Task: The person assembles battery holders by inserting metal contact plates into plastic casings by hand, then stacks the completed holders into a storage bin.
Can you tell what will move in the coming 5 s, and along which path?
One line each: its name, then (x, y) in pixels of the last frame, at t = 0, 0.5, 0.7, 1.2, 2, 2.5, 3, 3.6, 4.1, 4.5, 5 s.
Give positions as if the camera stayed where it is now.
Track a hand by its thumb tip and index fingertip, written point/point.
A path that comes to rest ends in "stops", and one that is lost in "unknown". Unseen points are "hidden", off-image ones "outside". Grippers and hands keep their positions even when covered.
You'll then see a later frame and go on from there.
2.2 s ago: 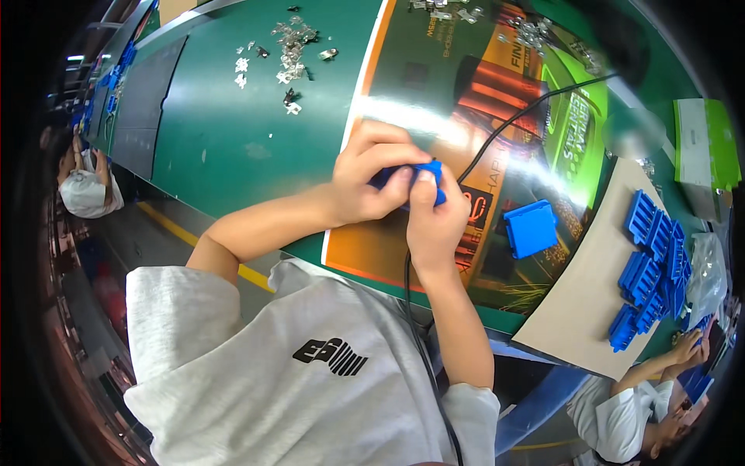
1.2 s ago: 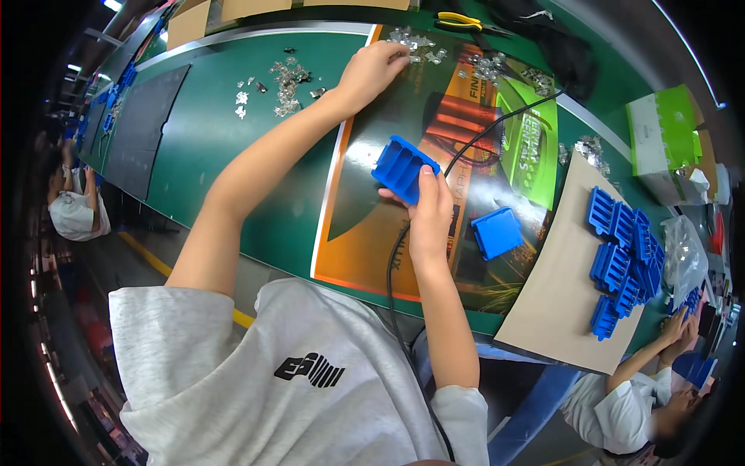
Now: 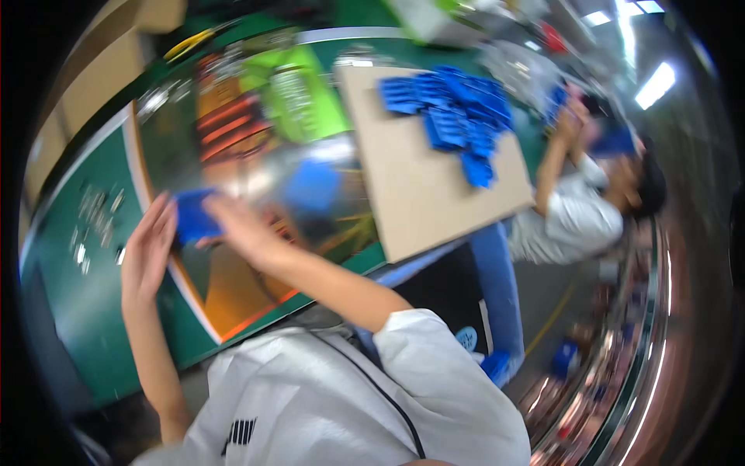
blue plastic battery holder casing: (198, 217) (219, 203) (219, 202) (224, 192) (244, 171) (243, 168) (233, 181) (223, 200) (216, 212) (215, 219) (215, 220)
small metal contact plate: hidden hidden hidden hidden hidden (190, 173) (182, 166) (191, 194) (194, 199) hidden hidden
left hand: (149, 214)/(166, 193) (158, 204)/(176, 166) (166, 208)/(181, 167) (170, 211)/(185, 170) (163, 180)/(159, 146) (180, 178)/(181, 168) (177, 169)/(176, 166) (178, 198)/(189, 185) (186, 201)/(188, 194) (194, 205)/(194, 197) (200, 207)/(203, 199)
right hand: (209, 204)/(202, 205) (233, 181)/(212, 186) (234, 181)/(213, 188) (239, 175)/(214, 180) (261, 158)/(235, 164) (261, 154)/(235, 160) (246, 165)/(232, 170) (229, 187)/(220, 192) (224, 196)/(216, 197) (220, 205)/(211, 206) (215, 217)/(215, 199)

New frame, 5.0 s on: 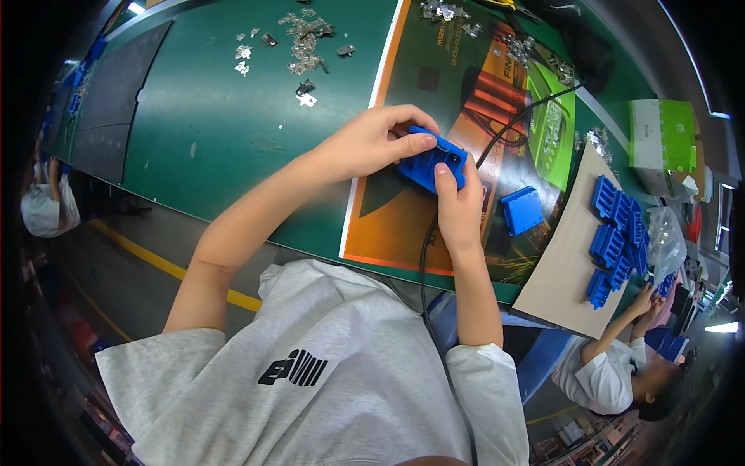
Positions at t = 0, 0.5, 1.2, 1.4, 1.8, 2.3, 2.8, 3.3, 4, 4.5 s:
blue plastic battery holder casing: (432, 161) (448, 174) (487, 153) (495, 148) (465, 144) (450, 155) (480, 148) (483, 143) (512, 143) (499, 136)
small metal contact plate: (408, 131) (408, 131) (408, 131) (412, 143) (417, 135) (426, 125) (410, 122) stops
small metal contact plate: hidden hidden hidden hidden hidden hidden hidden hidden (428, 198) (372, 264)
left hand: (431, 140)/(430, 134) (439, 171)/(440, 153) (403, 107)/(407, 95) (407, 134)/(411, 124) (421, 99)/(429, 97) (416, 118)/(425, 117) (401, 107)/(405, 101) (456, 60)/(459, 55) (410, 211)/(425, 188) (358, 263)/(366, 262)
right hand: (439, 161)/(441, 143) (438, 170)/(453, 163) (514, 147)/(490, 149) (527, 147)/(501, 142) (489, 138)/(466, 128) (467, 146)/(447, 139) (500, 147)/(478, 136) (504, 144)/(485, 133) (531, 152)/(512, 139) (516, 140)/(505, 126)

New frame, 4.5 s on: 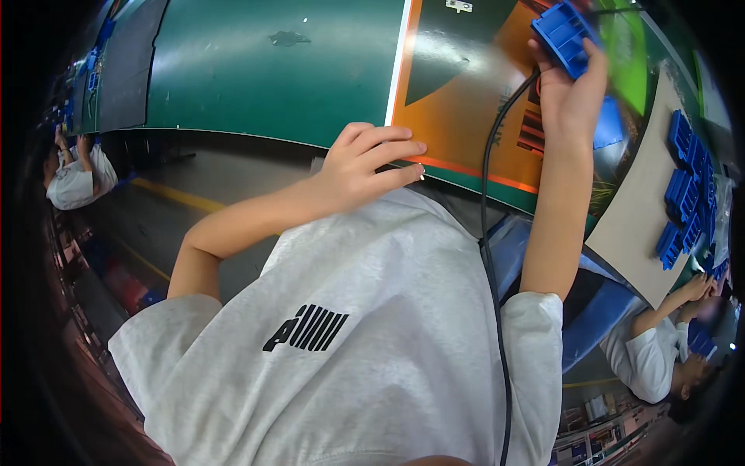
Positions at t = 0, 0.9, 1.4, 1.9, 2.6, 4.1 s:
blue plastic battery holder casing: (566, 37) (517, 42) (502, 42) (494, 45) (508, 41) (497, 38)
small metal contact plate: (421, 174) (483, 18) (480, 10) hidden hidden hidden
left hand: (405, 172)/(414, 170) (478, 18)/(484, 16) (466, 2)/outside (475, 10)/(476, 5) (478, 0)/(488, 18) outside/(471, 13)
right hand: (586, 41)/(570, 29) (549, 33)/(516, 19) (527, 28)/(495, 27) (512, 31)/(491, 28) (496, 47)/(513, 11) (476, 51)/(503, 20)

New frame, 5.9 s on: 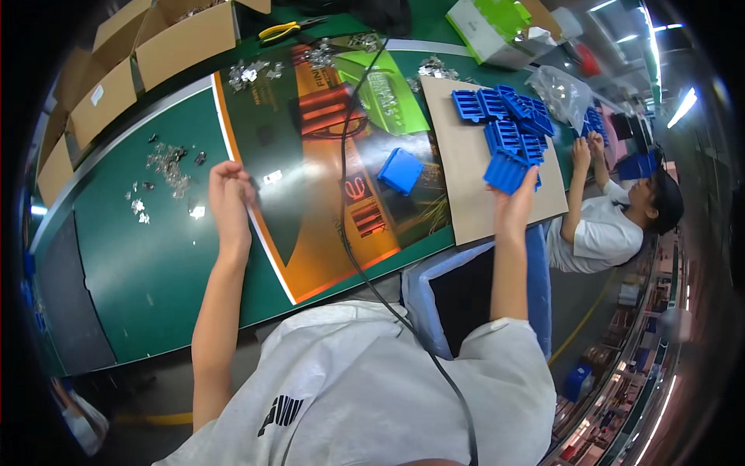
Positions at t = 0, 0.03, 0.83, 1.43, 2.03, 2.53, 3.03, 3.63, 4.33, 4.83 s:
blue plastic battery holder casing: (508, 172) (515, 170) (527, 149) hidden hidden hidden hidden (520, 152) stops
blue plastic battery holder casing: (400, 170) (400, 170) (400, 170) (400, 170) (400, 170) (400, 170) (400, 170) (397, 169) (360, 147) (359, 148)
left hand: (241, 177)/(240, 163) (242, 177)/(241, 163) (238, 176)/(241, 167) (248, 181)/(253, 175) (255, 173)/(263, 170) (248, 173)/(255, 170) (253, 178)/(261, 172) (247, 177)/(255, 171) (254, 181)/(261, 175) (256, 186)/(264, 180)
right hand: (537, 168)/(513, 159) (544, 165)/(522, 158) (541, 143)/(556, 143) (451, 70)/(453, 64) (443, 70)/(439, 61) (384, 43)/(385, 38) (378, 45)/(376, 42) (396, 153)/(410, 120) (389, 129)/(348, 125) (389, 127)/(347, 129)

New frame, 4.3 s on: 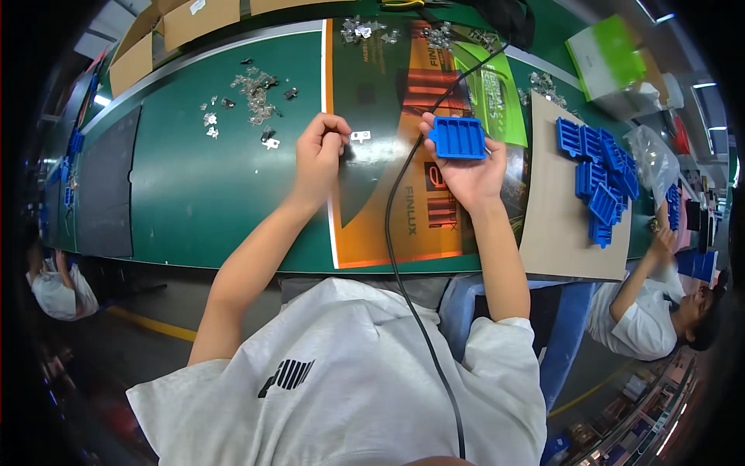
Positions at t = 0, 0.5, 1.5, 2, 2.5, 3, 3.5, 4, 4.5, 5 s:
blue plastic battery holder casing: (458, 137) (457, 137) (484, 127) (489, 129) (475, 132) (399, 163) (399, 166) (396, 174) (406, 174) (411, 186)
metal contact plate with spring: hidden hidden hidden hidden hidden (380, 117) (397, 140) hidden hidden hidden
left hand: (337, 134)/(347, 130) (338, 140)/(348, 136) (407, 69)/(415, 69) (466, 33)/(462, 28) (443, 76)/(441, 69) (374, 119)/(380, 107) (391, 138)/(394, 134) (398, 153)/(402, 145) (407, 159)/(410, 145) (417, 176)/(420, 160)
right hand: (489, 131)/(449, 112) (489, 129)/(447, 116) (479, 121)/(474, 124) (484, 116)/(471, 124) (481, 124)/(462, 119) (422, 153)/(403, 150) (420, 155)/(399, 151) (410, 162)/(391, 156) (426, 159)/(403, 153) (429, 165)/(415, 171)

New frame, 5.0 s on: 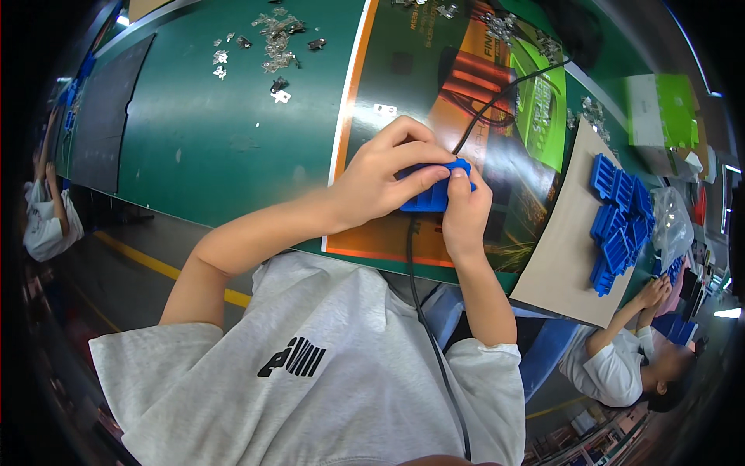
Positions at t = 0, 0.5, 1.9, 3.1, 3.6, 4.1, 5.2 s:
blue plastic battery holder casing: (432, 188) (456, 155) (427, 161) (479, 155) (475, 150) (474, 149) (445, 150)
left hand: (440, 175)/(449, 158) (381, 104)/(378, 96) (419, 134)/(424, 127) (387, 41)/(387, 33) (474, 23)/(471, 18) (497, 31)/(496, 23) (413, 110)/(414, 106)
right hand: (456, 165)/(438, 165) (485, 145)/(457, 139) (447, 156)/(429, 139) (498, 143)/(482, 141) (492, 137)/(476, 136) (491, 133)/(476, 138) (472, 143)/(449, 138)

